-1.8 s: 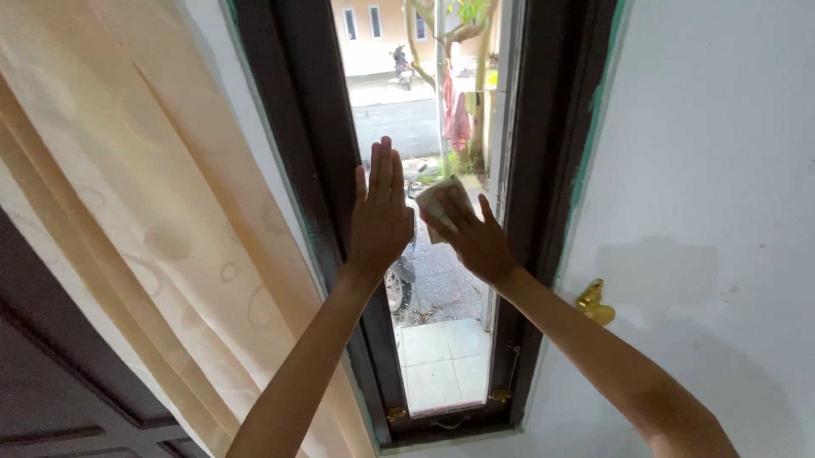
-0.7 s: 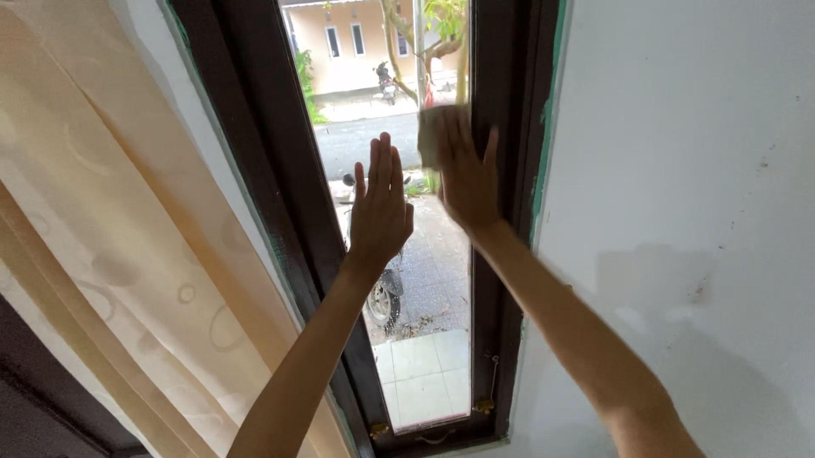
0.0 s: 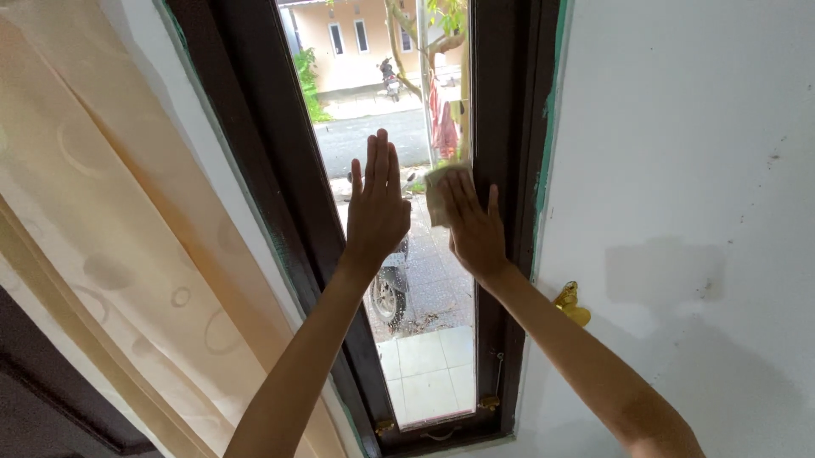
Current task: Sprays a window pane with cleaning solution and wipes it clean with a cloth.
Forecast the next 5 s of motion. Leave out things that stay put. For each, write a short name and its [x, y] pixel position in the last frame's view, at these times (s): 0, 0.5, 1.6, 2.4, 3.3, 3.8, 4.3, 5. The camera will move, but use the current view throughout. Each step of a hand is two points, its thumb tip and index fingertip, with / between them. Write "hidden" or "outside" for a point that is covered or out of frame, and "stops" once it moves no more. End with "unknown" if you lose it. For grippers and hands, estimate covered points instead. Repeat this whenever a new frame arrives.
folded beige cloth: [447, 193] hidden hidden [373, 14] [331, 19] [399, 200] [437, 6] outside
left hand: [396, 203]/[391, 147] [374, 203]/[358, 148] [367, 198]/[348, 148] [364, 200]/[347, 144] [364, 198]/[347, 149] [369, 193]/[349, 141] [367, 197]/[347, 147] [364, 134]/[338, 75]
right hand: [460, 219]/[443, 183] [464, 7]/outside unknown

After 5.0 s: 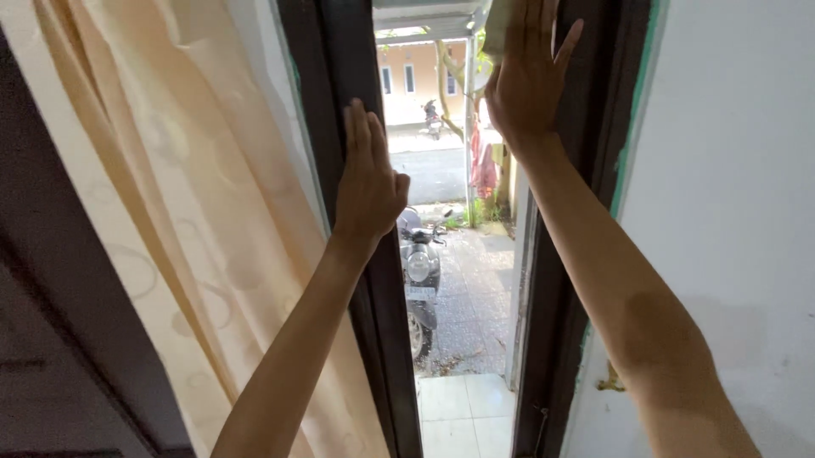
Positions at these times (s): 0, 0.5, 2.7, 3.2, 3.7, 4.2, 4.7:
folded beige cloth: [502, 25] [395, 46] hidden [531, 201] [531, 18] outside [566, 155]
left hand: [393, 172]/[373, 116] [402, 171]/[388, 114] [460, 204]/[461, 142] [518, 228]/[534, 179] [513, 45]/[500, 49] [614, 2]/outside [548, 166]/[575, 137]
right hand: [512, 61]/outside [397, 72]/[401, 11] unknown

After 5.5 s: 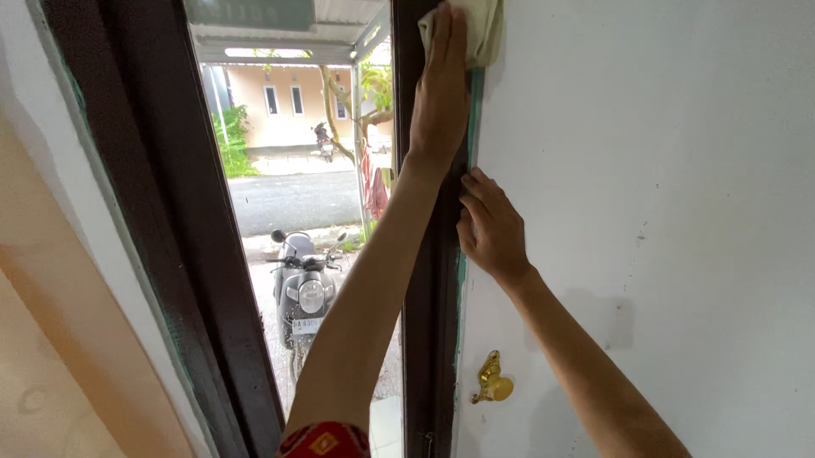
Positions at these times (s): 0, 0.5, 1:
folded beige cloth: [466, 31] [459, 206] hidden
left hand: [456, 68]/[458, 12] [442, 230]/[456, 187] [417, 44]/[426, 32]
right hand: [469, 207]/[462, 200] [455, 206]/[465, 174] [470, 199]/[466, 183]

